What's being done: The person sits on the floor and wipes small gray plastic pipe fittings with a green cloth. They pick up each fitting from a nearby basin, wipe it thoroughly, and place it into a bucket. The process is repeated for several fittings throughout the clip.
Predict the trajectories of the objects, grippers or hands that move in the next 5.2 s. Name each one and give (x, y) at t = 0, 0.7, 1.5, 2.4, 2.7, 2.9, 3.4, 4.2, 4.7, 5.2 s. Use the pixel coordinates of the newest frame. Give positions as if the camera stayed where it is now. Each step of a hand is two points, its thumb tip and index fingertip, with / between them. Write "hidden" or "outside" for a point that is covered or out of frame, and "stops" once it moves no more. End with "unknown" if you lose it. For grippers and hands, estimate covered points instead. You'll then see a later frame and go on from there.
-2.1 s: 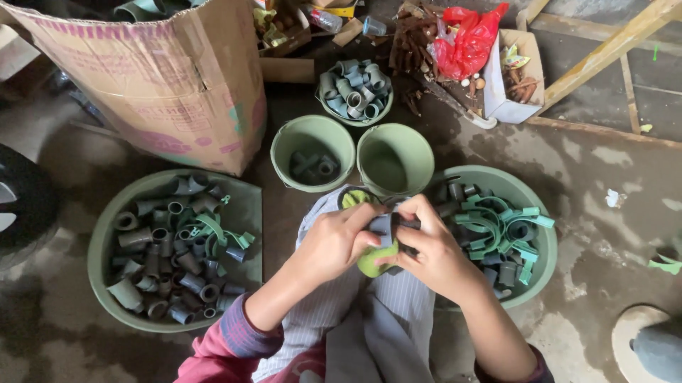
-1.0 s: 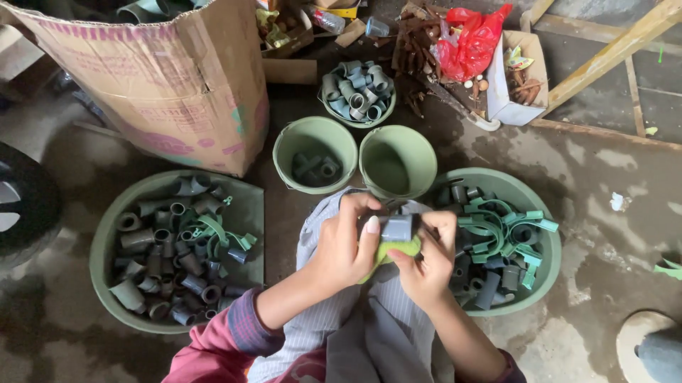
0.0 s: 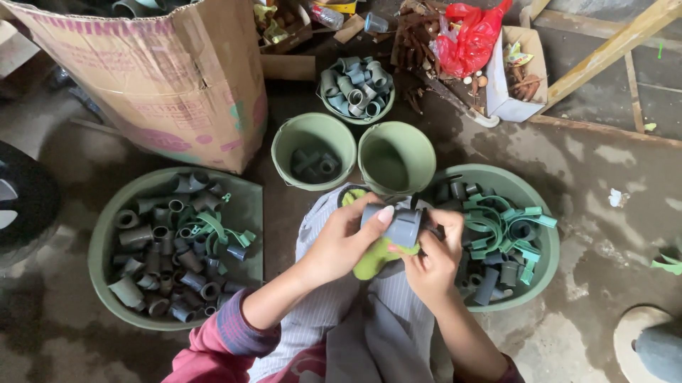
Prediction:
green and gray cloth: (375, 255) (386, 244) (387, 265) (388, 235) (395, 246) (385, 256) (415, 253) (394, 253) (388, 248) (383, 254)
small dark gray pipe fitting: (392, 224) (401, 221) (395, 238) (384, 215) (387, 229) (391, 238) (396, 232) (383, 224) (377, 214) (365, 202)
left hand: (390, 210)/(396, 213) (404, 249)/(395, 196) (390, 258)/(392, 229) (366, 216)/(377, 233) (357, 211)/(374, 211) (368, 208)/(380, 186) (372, 221)/(381, 199) (378, 212)/(402, 194) (370, 207)/(389, 186) (373, 214)/(366, 184)
right hand: (390, 238)/(404, 233) (426, 225)/(413, 232) (424, 227)/(394, 227) (392, 248)/(389, 213) (430, 208)/(406, 201) (376, 261)/(385, 216) (470, 208)/(434, 206) (414, 221)/(414, 217) (398, 226)/(393, 200) (409, 199)/(397, 201)

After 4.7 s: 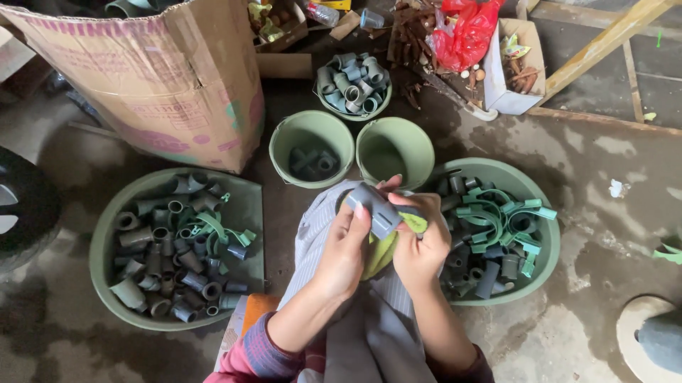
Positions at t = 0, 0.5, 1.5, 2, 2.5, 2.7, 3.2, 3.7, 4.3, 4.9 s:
green and gray cloth: (386, 245) (382, 251) (344, 170) (335, 168) (298, 154) (259, 164) (226, 199) (215, 193) (314, 160) (388, 180)
small dark gray pipe fitting: (374, 211) (363, 199) (313, 148) hidden hidden hidden hidden hidden hidden hidden
gray elbow pipe fitting: (191, 184) (191, 184) (191, 184) (191, 184) (191, 184) (191, 184) (185, 186) (188, 187) (270, 126) (337, 162)
left hand: (367, 204)/(386, 183) (371, 211)/(364, 182) (310, 148)/(303, 151) (318, 158)/(307, 156) (274, 161)/(271, 159) (234, 186)/(229, 185) (201, 191)/(180, 185) (193, 191)/(190, 192) (273, 138)/(266, 138) (331, 173)/(328, 181)
right hand: (395, 222)/(390, 196) (407, 196)/(395, 198) (325, 148)/(327, 158) (321, 148)/(324, 151) (276, 135)/(279, 140) (226, 141)/(242, 154) (207, 188)/(206, 185) (196, 179)/(190, 181) (299, 131)/(292, 123) (378, 205)/(412, 179)

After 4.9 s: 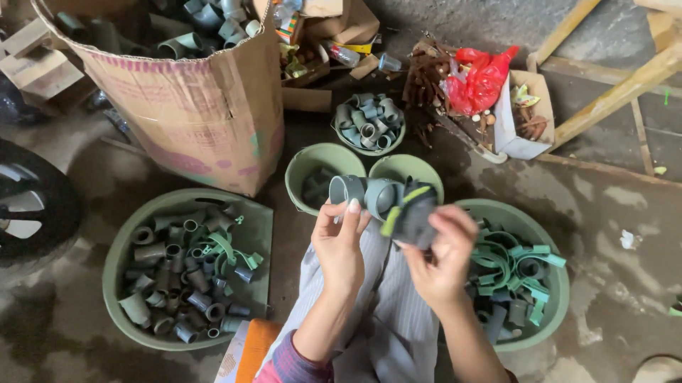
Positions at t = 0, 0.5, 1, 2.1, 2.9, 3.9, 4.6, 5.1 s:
green and gray cloth: (411, 215) (396, 247) (404, 259) (387, 283) (407, 276) (371, 247) (393, 268) (371, 275)
gray elbow pipe fitting: (362, 194) (367, 220) (394, 227) (395, 231) (398, 239) (353, 202) (381, 214) (374, 210)
left hand: (356, 204)/(352, 212) (374, 220)/(347, 200) (387, 240)/(383, 188) (415, 252)/(401, 200) (366, 222)/(395, 211) (349, 188)/(340, 180) (407, 235)/(383, 199) (405, 230)/(376, 198)
right hand: (400, 238)/(435, 216) (368, 247)/(382, 235) (416, 247)/(422, 232) (416, 212)/(399, 216) (383, 260)/(393, 229) (346, 259)/(367, 218) (365, 272)/(374, 254) (385, 238)/(388, 239)

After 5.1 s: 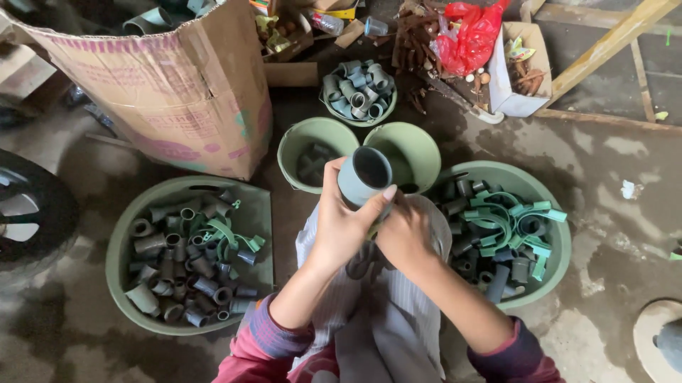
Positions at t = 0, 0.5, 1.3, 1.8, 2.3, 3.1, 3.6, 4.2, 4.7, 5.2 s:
green and gray cloth: (368, 245) (406, 246) (421, 258) (404, 244) (419, 241) (404, 240) (430, 230) (397, 221) (409, 221) (401, 245)
gray elbow pipe fitting: (364, 179) (370, 219) (395, 215) (387, 210) (399, 206) (388, 194) (393, 208) (357, 196) (368, 209) (375, 212)
left hand: (395, 194)/(364, 164) (383, 248)/(384, 191) (384, 222)/(381, 192) (392, 219)/(378, 187) (390, 228)/(389, 184) (407, 224)/(386, 167) (396, 235)/(387, 178) (352, 196)/(351, 178) (352, 203)/(354, 180) (360, 186)/(371, 188)
right hand: (379, 207)/(382, 208) (375, 249)/(389, 244) (405, 226)/(424, 241) (386, 217)/(388, 219) (436, 213)/(415, 185) (433, 205)/(389, 191) (398, 228)/(436, 199) (359, 242)/(383, 197) (371, 236)/(403, 200) (365, 257)/(390, 225)

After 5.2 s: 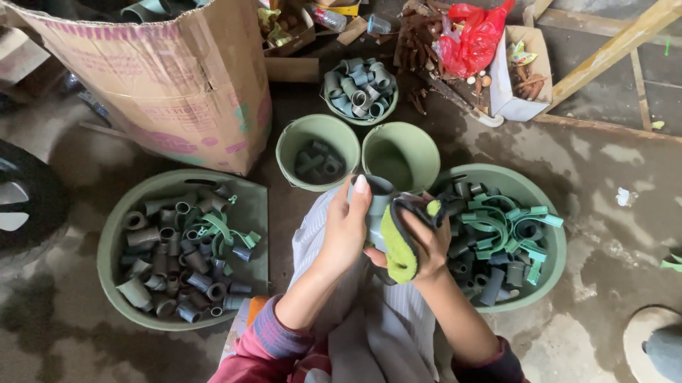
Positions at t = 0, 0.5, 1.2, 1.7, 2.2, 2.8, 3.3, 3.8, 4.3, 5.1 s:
green and gray cloth: (401, 240) (414, 225) (410, 221) (416, 195) (442, 152) (409, 108) (372, 123) (374, 167) (374, 166) (379, 190)
gray elbow pipe fitting: (375, 206) (381, 207) (382, 204) (385, 169) (398, 132) (366, 97) (343, 123) (331, 131) (343, 158) (347, 177)
left hand: (360, 180)/(371, 182) (360, 175)/(375, 158) (354, 168)/(370, 166) (353, 148)/(379, 124) (371, 120)/(393, 115) (348, 96)/(349, 103) (327, 105)/(342, 92) (296, 117)/(312, 105) (314, 146)/(324, 135) (327, 166)/(324, 144)
right hand: (364, 252)/(391, 220) (370, 237)/(401, 192) (385, 233)/(401, 194) (389, 197)/(408, 166) (442, 139)/(440, 122) (393, 117)/(411, 74) (356, 151)/(349, 121) (367, 191)/(377, 164) (386, 174)/(383, 199) (385, 193)/(380, 177)

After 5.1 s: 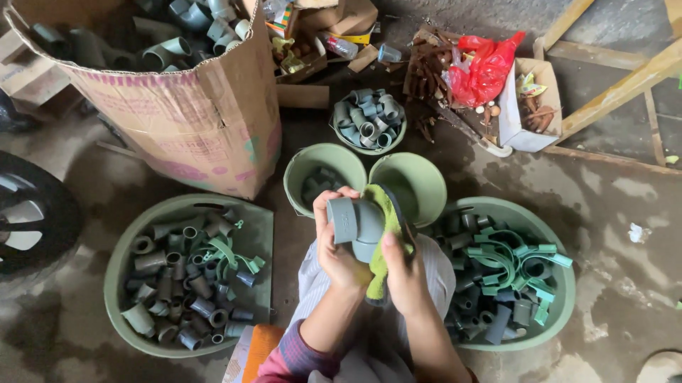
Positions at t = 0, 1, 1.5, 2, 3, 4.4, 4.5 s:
green and gray cloth: (388, 236) (389, 269) (405, 271) (400, 290) (408, 146) (380, 312) (377, 317)
gray elbow pipe fitting: (357, 226) (364, 267) (372, 263) (378, 265) (384, 132) (357, 281) (360, 279)
left hand: (338, 218)/(336, 197) (334, 269)/(371, 234) (355, 271)/(367, 228) (350, 260)/(367, 232) (382, 118)/(385, 112) (335, 278)/(341, 256) (350, 278)/(342, 249)
right hand: (394, 241)/(390, 223) (409, 275)/(401, 301) (398, 283)/(405, 276) (420, 268)/(410, 247) (424, 134)/(408, 135) (395, 301)/(385, 270) (396, 285)/(382, 262)

